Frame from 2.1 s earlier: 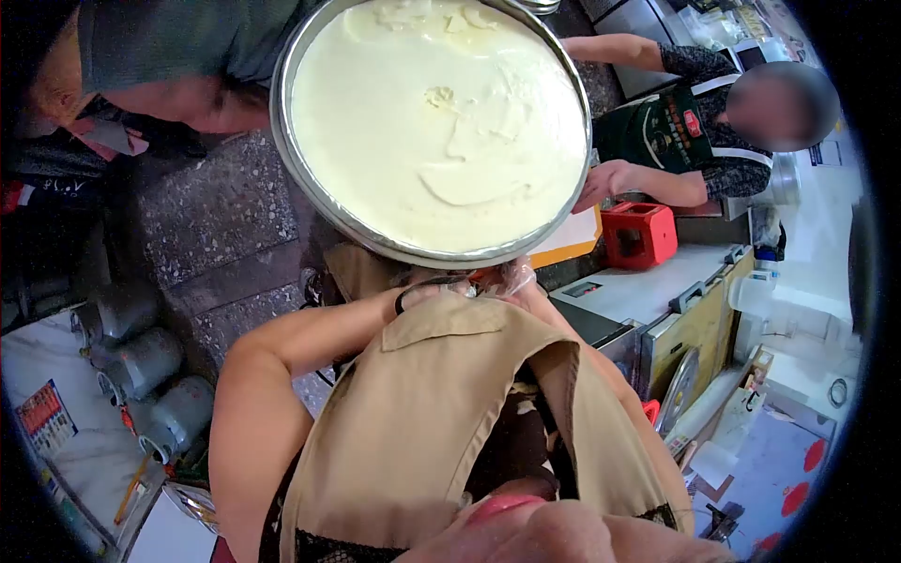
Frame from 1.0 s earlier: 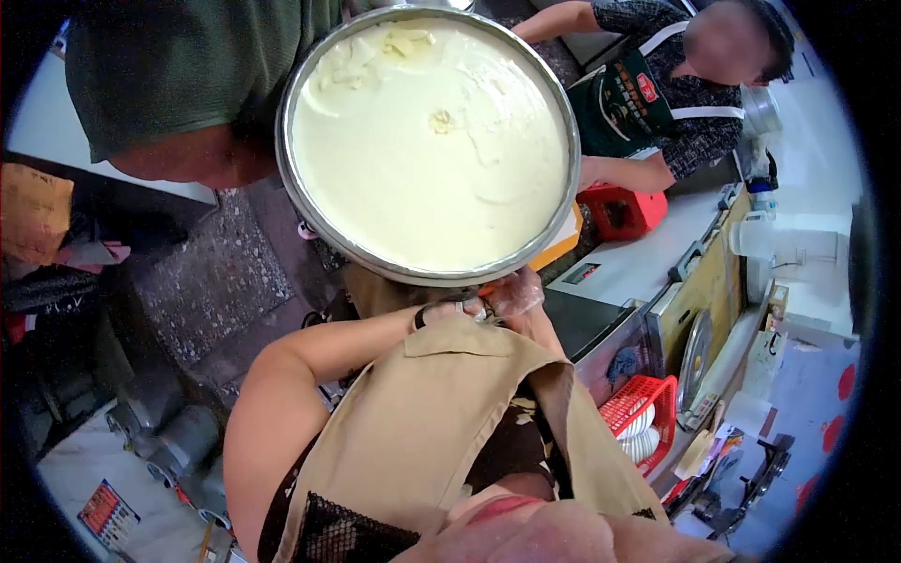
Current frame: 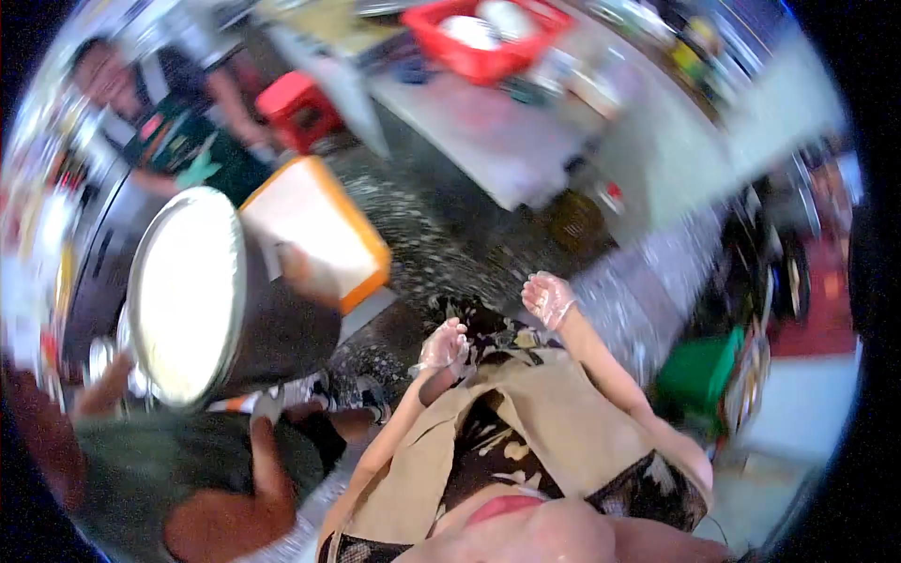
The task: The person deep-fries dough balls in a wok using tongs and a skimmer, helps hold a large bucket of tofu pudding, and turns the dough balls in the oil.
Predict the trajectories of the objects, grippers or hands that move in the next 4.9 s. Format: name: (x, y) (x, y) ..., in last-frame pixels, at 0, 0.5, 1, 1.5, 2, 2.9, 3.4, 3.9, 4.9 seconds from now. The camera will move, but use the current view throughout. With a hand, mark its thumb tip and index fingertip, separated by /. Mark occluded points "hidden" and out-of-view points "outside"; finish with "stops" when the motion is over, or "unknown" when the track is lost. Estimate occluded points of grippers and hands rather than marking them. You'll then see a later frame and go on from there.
wire mesh skimmer: hidden (763, 340) (763, 340) (763, 340) (762, 345) (810, 274) (810, 258) stops
bamboo tongs: hidden (748, 397) (748, 397) (748, 397) (743, 404) (808, 300) (808, 262) stops
fried dough ball: hidden (756, 361) (756, 361) (756, 361) (756, 362) (808, 288) (808, 271) (810, 266) (806, 272)
left hand: (450, 325)/(454, 319) (657, 306)/(655, 304) (725, 253)/(723, 253) (765, 294)/(765, 293) (764, 302)/(762, 298) (799, 237)/(797, 235) (800, 219)/(798, 217) stops
right hand: (537, 275)/(532, 279) (691, 347)/(686, 345) (725, 320)/(723, 317) (758, 379)/(747, 404) (749, 389)/(738, 404) (811, 291)/(805, 294) (810, 252)/(804, 257) stops

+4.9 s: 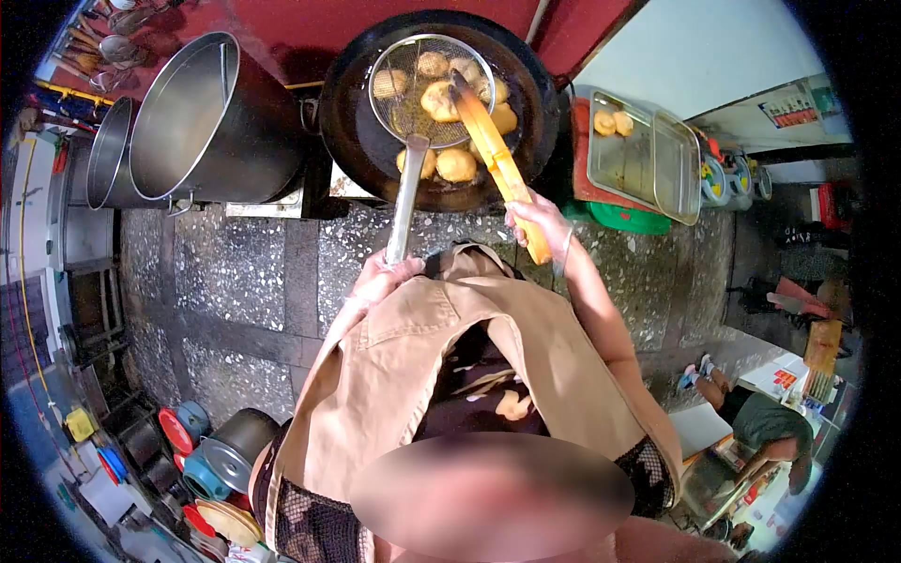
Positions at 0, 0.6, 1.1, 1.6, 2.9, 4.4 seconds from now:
wire mesh skimmer: (425, 115) (427, 116) (424, 128) (417, 124) (333, 143) (395, 154)
bamboo tongs: (498, 166) (481, 145) (479, 155) (500, 176) (523, 183) (473, 196)
fried dough ball: (441, 101) (446, 103) (440, 115) (432, 109) (484, 163) (425, 173)
left hand: (420, 264)/(411, 264) (420, 265)/(414, 266) (414, 270)/(414, 270) (405, 268)/(397, 272) (368, 273)/(364, 274) (374, 259)/(372, 275)
right hand: (510, 206)/(504, 192) (501, 207)/(525, 162) (499, 213)/(521, 173) (508, 210)/(506, 206) (533, 209)/(535, 193) (486, 228)/(499, 195)

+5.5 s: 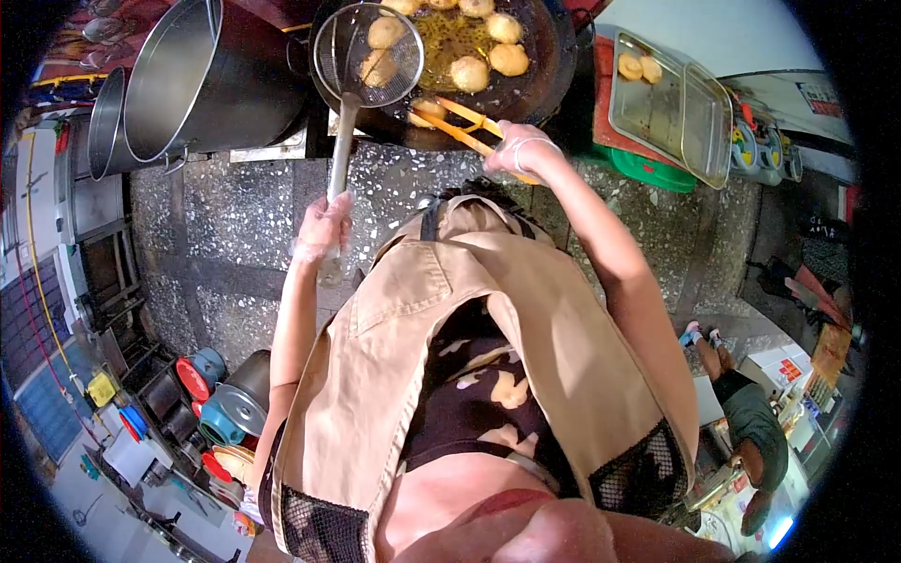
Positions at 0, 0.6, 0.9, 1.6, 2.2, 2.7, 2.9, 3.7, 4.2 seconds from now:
left hand: (348, 195)/(348, 212) (375, 204)/(369, 219) (367, 194)/(375, 213) (363, 190)/(377, 206) (364, 183)/(379, 200) stops

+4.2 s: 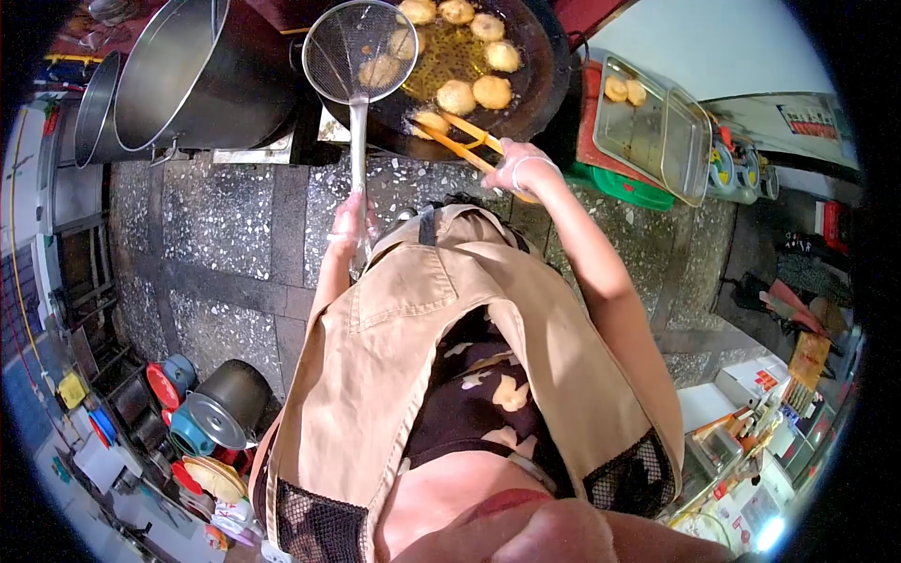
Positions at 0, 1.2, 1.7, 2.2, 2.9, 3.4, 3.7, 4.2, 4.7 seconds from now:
bamboo tongs: (465, 142) (484, 142) (479, 144) (477, 143) (441, 133) (478, 147) (491, 145) (448, 136) (433, 130)
fried dough ball: (429, 124) (429, 124) (433, 123) (433, 121) (402, 110) (433, 123) (450, 123) (415, 114) (399, 106)
right hand: (488, 183)/(509, 153) (509, 176)/(527, 154) (503, 181)/(519, 145) (500, 178)/(516, 150) (460, 169)/(480, 148) (502, 185)/(518, 156) (515, 183)/(531, 159) (470, 172)/(488, 154) (454, 166)/(474, 148)

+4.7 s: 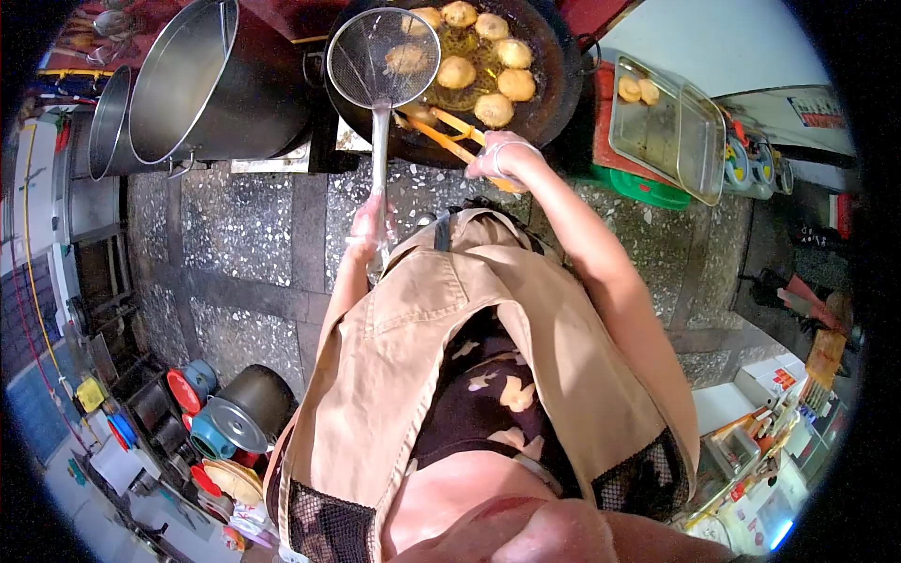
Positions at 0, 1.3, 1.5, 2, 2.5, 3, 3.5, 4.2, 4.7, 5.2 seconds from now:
wire mesh skimmer: (383, 80) (363, 87) (357, 87) (353, 86) (371, 86) stops
bamboo tongs: (450, 138) (455, 145) (459, 148) (457, 148) (456, 148) (458, 147) (487, 150) (477, 148) (439, 138) (441, 138)
fried dough ball: (415, 115) (418, 120) (421, 123) (421, 122) (419, 123) (421, 122) (447, 126) (443, 124) (409, 113) (411, 117)
left hand: (375, 191)/(390, 208) (329, 183)/(324, 203) (333, 188)/(329, 207) (332, 187)/(334, 213) (340, 183)/(350, 210) (340, 184)/(352, 211) (341, 182)/(352, 209) (342, 184)/(352, 209) (343, 185)/(350, 209) (327, 165)/(316, 194)
right hand: (473, 174)/(492, 155) (470, 186)/(487, 172) (476, 188)/(494, 174) (476, 188)/(494, 173) (474, 189)/(493, 173) (476, 189)/(494, 174) (508, 189)/(525, 175) (498, 185)/(516, 172) (454, 176)/(471, 161) (454, 179)/(474, 160)

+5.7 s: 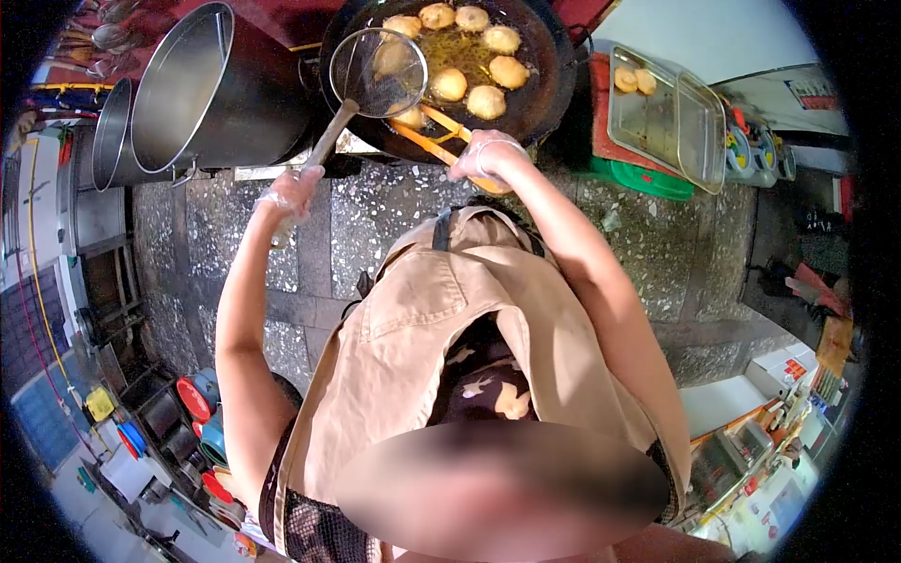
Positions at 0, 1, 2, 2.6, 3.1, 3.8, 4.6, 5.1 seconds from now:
bamboo tongs: (439, 138) (445, 144) (535, 136) (551, 117) (562, 95) (525, 64) (537, 59) (530, 52)
fried dough ball: (486, 101) (486, 101) (486, 101) (503, 93) stops
left hand: (321, 166)/(307, 196) (333, 170)/(319, 193) (333, 168)/(322, 195) (335, 172)/(323, 196) stops
right hand: (457, 178)/(476, 158) (465, 188)/(485, 172) (566, 165)/(575, 138) (558, 139)/(571, 134) (575, 135)/(603, 119) (533, 86)/(545, 81) (566, 79)/(569, 65) (564, 66)/(564, 57)

